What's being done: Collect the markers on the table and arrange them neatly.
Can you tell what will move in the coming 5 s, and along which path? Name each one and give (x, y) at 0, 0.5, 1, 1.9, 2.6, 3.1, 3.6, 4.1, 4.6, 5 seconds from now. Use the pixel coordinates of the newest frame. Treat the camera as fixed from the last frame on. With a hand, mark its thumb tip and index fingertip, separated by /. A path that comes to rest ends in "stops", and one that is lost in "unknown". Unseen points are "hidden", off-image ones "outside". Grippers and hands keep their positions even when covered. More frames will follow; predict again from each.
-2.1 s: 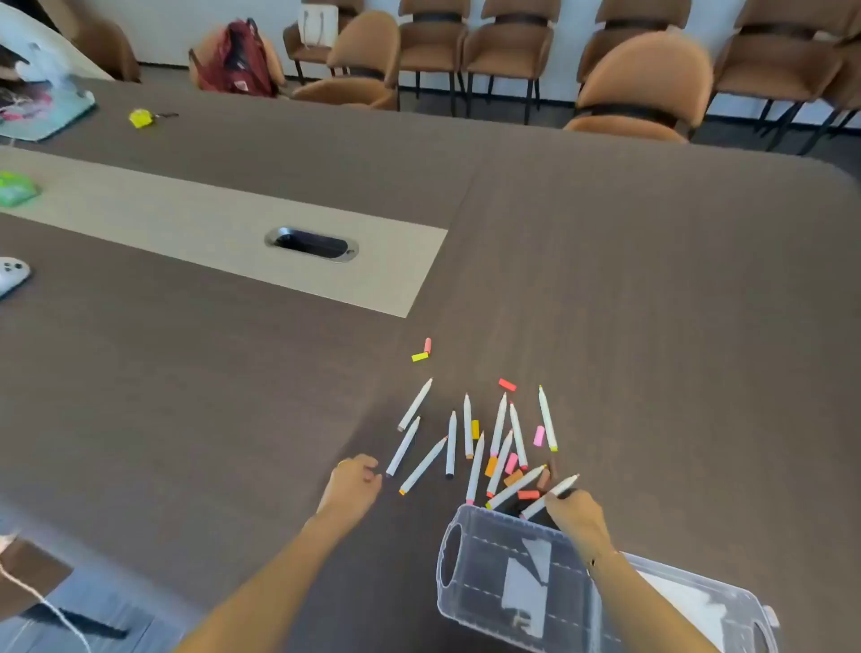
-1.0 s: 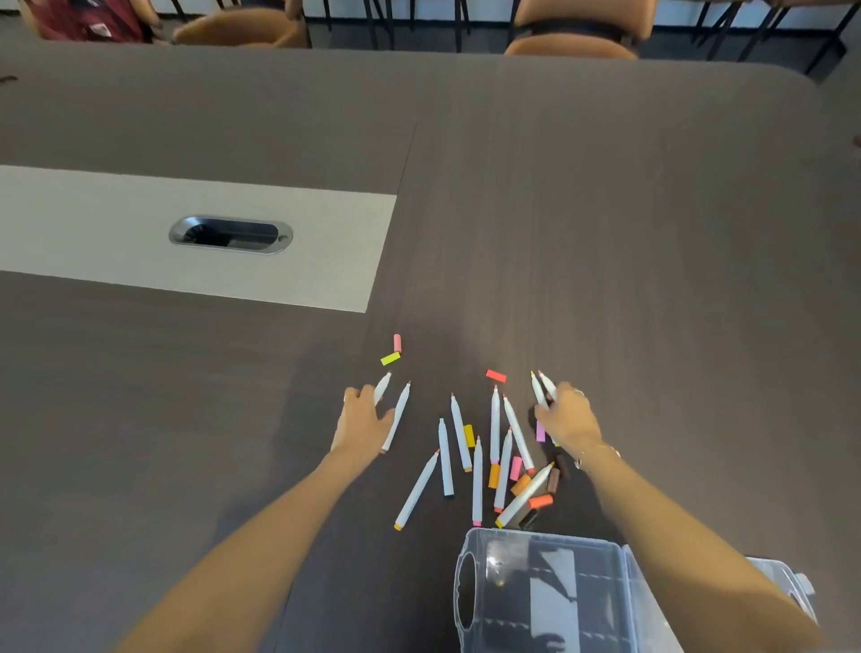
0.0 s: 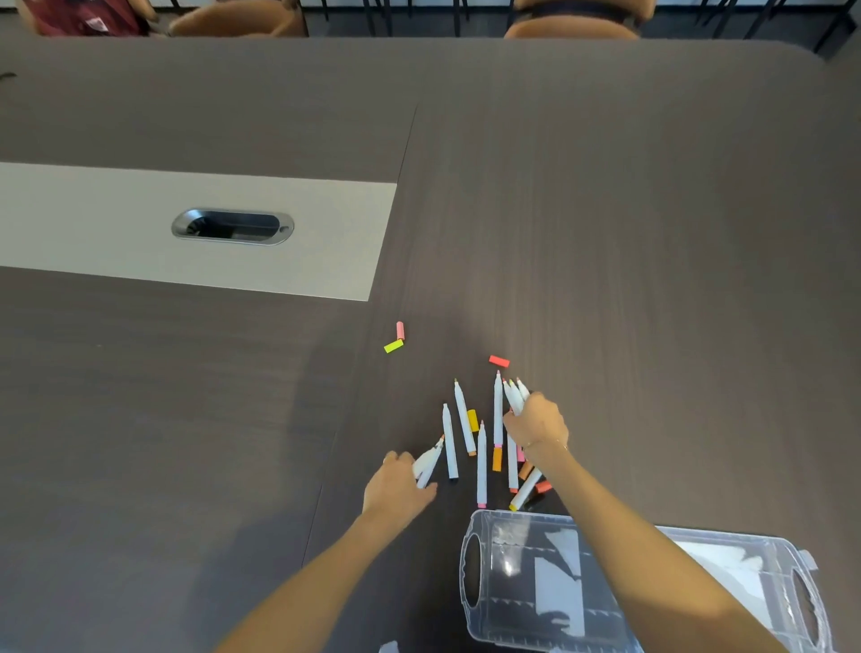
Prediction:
bunch of white markers with warm-colored ends: (425, 464) (423, 424) (442, 415) (431, 403) (482, 440) (422, 452) (381, 429) (381, 419) (388, 460) (382, 465)
bunch of white markers with warm-colored ends: (518, 399) (537, 397) (507, 426) (487, 384) (535, 457) (517, 445) (426, 430) (420, 421) (421, 466) (422, 474)
left hand: (433, 481)/(413, 472) (433, 433)/(417, 433) (443, 426)/(436, 435) (442, 410)/(433, 415) (489, 456)/(479, 461) (440, 442)/(437, 444) (398, 422)/(396, 423) (393, 431)/(390, 436) (403, 459)/(385, 460) (386, 466)/(363, 440)
right hand: (512, 412)/(521, 408) (521, 405)/(529, 409) (503, 435)/(514, 433) (478, 395)/(490, 398) (527, 462)/(540, 468) (505, 455)/(515, 461) (408, 427)/(411, 413) (415, 436)/(416, 433) (411, 463)/(432, 452) (422, 479)/(438, 449)

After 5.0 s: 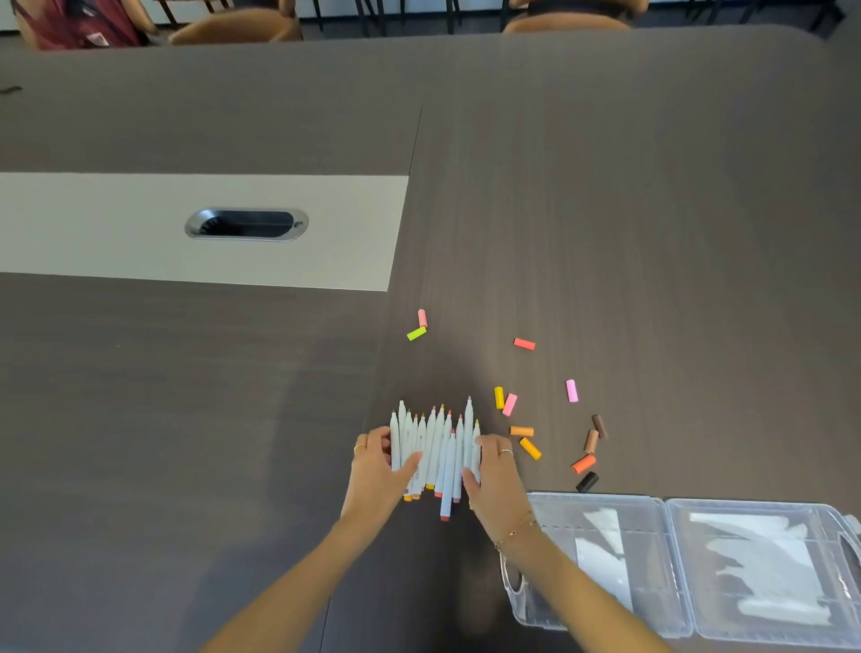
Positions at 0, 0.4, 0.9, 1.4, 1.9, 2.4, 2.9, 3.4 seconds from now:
bunch of white markers with warm-colored ends: (456, 458) (451, 452) (449, 451) (448, 457) (453, 461) (456, 462) (466, 463) (486, 457)
handful of yellow, orange and pink marker caps: (509, 408) (509, 408) (509, 408) (509, 408) (509, 408) (509, 408) (509, 408) (518, 424)
handful of red, brown, black and pink marker caps: (591, 440) (591, 440) (591, 440) (591, 440) (591, 440) (591, 440) (591, 440) (589, 459)
left hand: (419, 451)/(393, 427) (429, 507)/(429, 440) (434, 499)/(433, 439) (418, 504)/(421, 435) (431, 499)/(437, 440) (426, 508)/(433, 452) (431, 491)/(434, 440) (523, 435)/(540, 418)
right hand: (457, 461)/(470, 432) (437, 531)/(441, 436) (438, 516)/(448, 447) (436, 527)/(443, 452) (439, 538)/(447, 455) (439, 523)/(445, 459) (458, 495)/(453, 449) (577, 462)/(592, 470)

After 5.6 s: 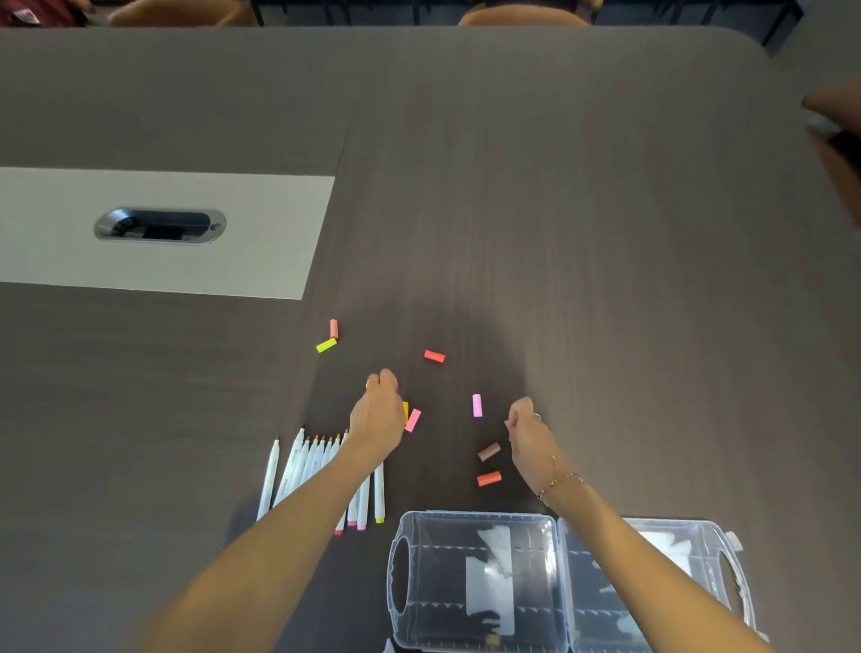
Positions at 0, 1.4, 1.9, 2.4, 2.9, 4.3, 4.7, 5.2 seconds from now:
handful of yellow, orange and pink marker caps: (387, 400) (381, 389) (402, 408) (345, 375) (321, 341) (322, 392) (311, 393) (304, 395)
handful of red, brown, black and pink marker caps: (521, 423) (497, 464) (493, 456) (483, 396) (439, 357) (348, 396) (340, 389) (339, 388)
left hand: (396, 400)/(392, 383) (386, 397)/(395, 375) (408, 409)/(400, 396) (361, 363)/(354, 375) (333, 335)/(318, 329) (331, 392)/(338, 387) (325, 400)/(335, 356) (295, 361)/(311, 343)
right hand: (508, 423)/(508, 408) (497, 465)/(475, 440) (508, 492)/(501, 463) (464, 402)/(489, 400) (440, 384)/(454, 373) (340, 411)/(348, 395) (335, 405)/(334, 381) (339, 410)/(342, 370)

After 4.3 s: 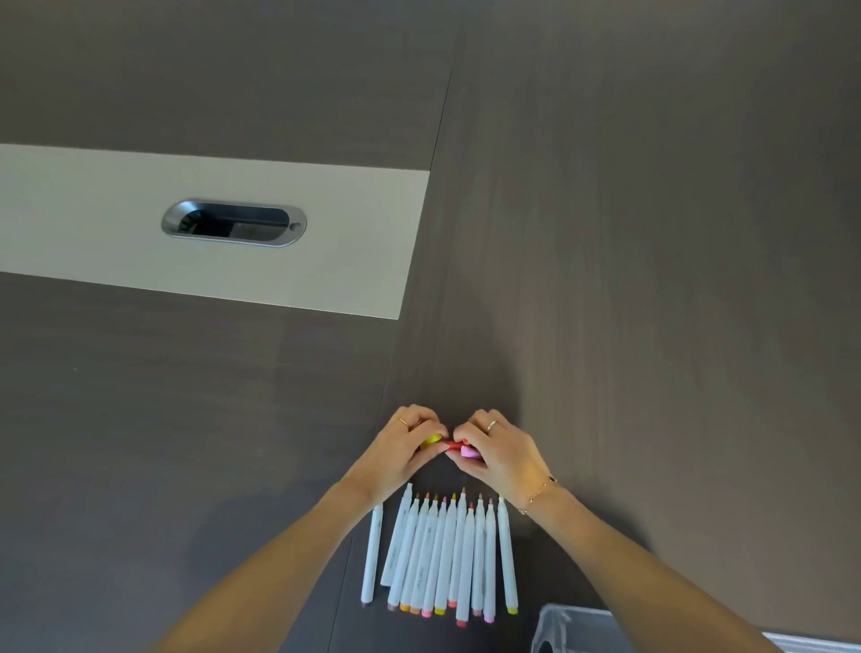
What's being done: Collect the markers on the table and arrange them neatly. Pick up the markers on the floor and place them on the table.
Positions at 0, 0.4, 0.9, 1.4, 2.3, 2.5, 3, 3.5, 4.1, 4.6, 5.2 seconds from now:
handful of yellow, orange and pink marker caps: (430, 439) (421, 441) (414, 445) (414, 445) hidden hidden hidden hidden hidden hidden hidden
handful of red, brown, black and pink marker caps: (465, 448) (460, 442) (467, 447) (485, 478) hidden hidden hidden hidden hidden hidden hidden
left hand: (446, 442)/(447, 432) (437, 451)/(449, 398) (407, 404)/(421, 380) (479, 506)/(508, 512) outside outside outside outside outside outside outside
right hand: (450, 461)/(459, 443) (449, 457)/(442, 424) (460, 469)/(459, 416) (603, 568)/(578, 577) outside outside outside outside outside outside outside

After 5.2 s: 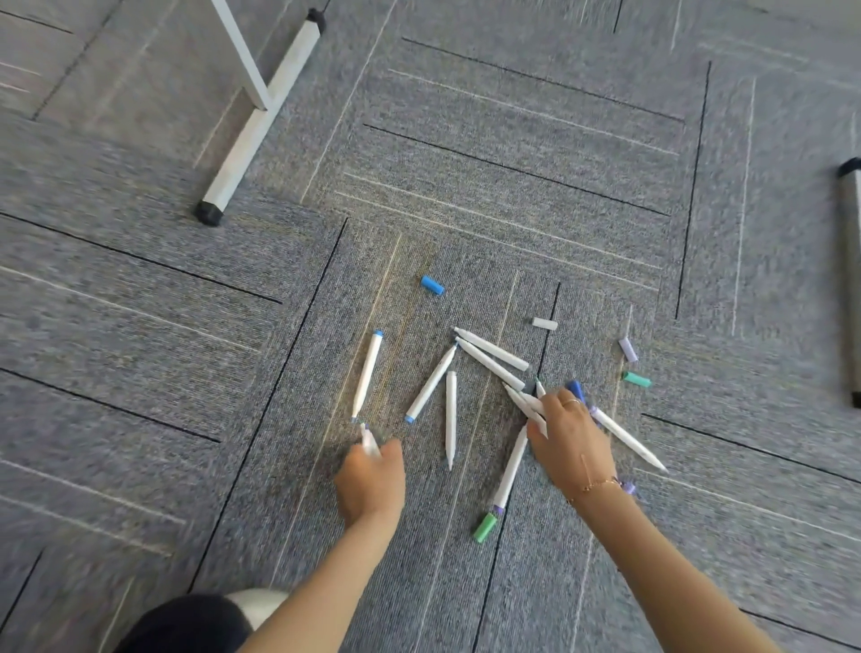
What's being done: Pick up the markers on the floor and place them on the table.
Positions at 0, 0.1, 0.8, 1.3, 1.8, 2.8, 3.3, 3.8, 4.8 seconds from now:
bunch of white markers with cool-colored ends: (370, 447) (354, 436) (359, 374) (372, 373) (426, 362) (457, 428) (411, 371) (362, 383) (432, 360)
bunch of white markers with cool-colored ends: (535, 411) (534, 409) (543, 445) (529, 437) (598, 418) (685, 451) (636, 447) (529, 341) (533, 360)
left hand: (391, 441)/(391, 465) (373, 438)/(375, 444) (380, 367)/(371, 368) (375, 387)/(363, 377) (440, 366)/(420, 369) (438, 420)/(453, 403) (428, 385)/(416, 378) (382, 366)/(390, 366) (453, 365)/(442, 367)
right hand: (534, 411)/(539, 410) (536, 416)/(544, 416) (514, 446)/(534, 460) (515, 434)/(527, 454) (552, 424)/(551, 426) (653, 450)/(658, 469) (619, 427)/(616, 440) (527, 347)/(527, 325) (505, 358)/(514, 365)

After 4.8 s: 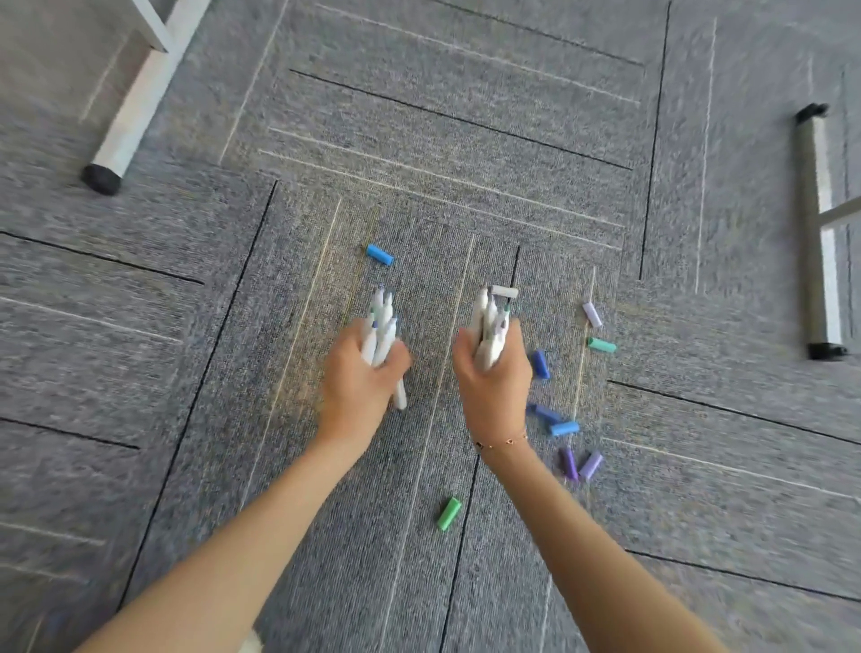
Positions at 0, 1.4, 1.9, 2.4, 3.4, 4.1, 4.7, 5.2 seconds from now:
bunch of white markers with cool-colored ends: (381, 339) (308, 389) hidden hidden hidden hidden hidden hidden
bunch of white markers with cool-colored ends: (490, 333) (524, 284) hidden hidden hidden hidden hidden hidden
left hand: (403, 344)/(391, 346) (361, 413)/(361, 474) unknown
right hand: (460, 332)/(470, 339) (457, 285)/(453, 317) unknown

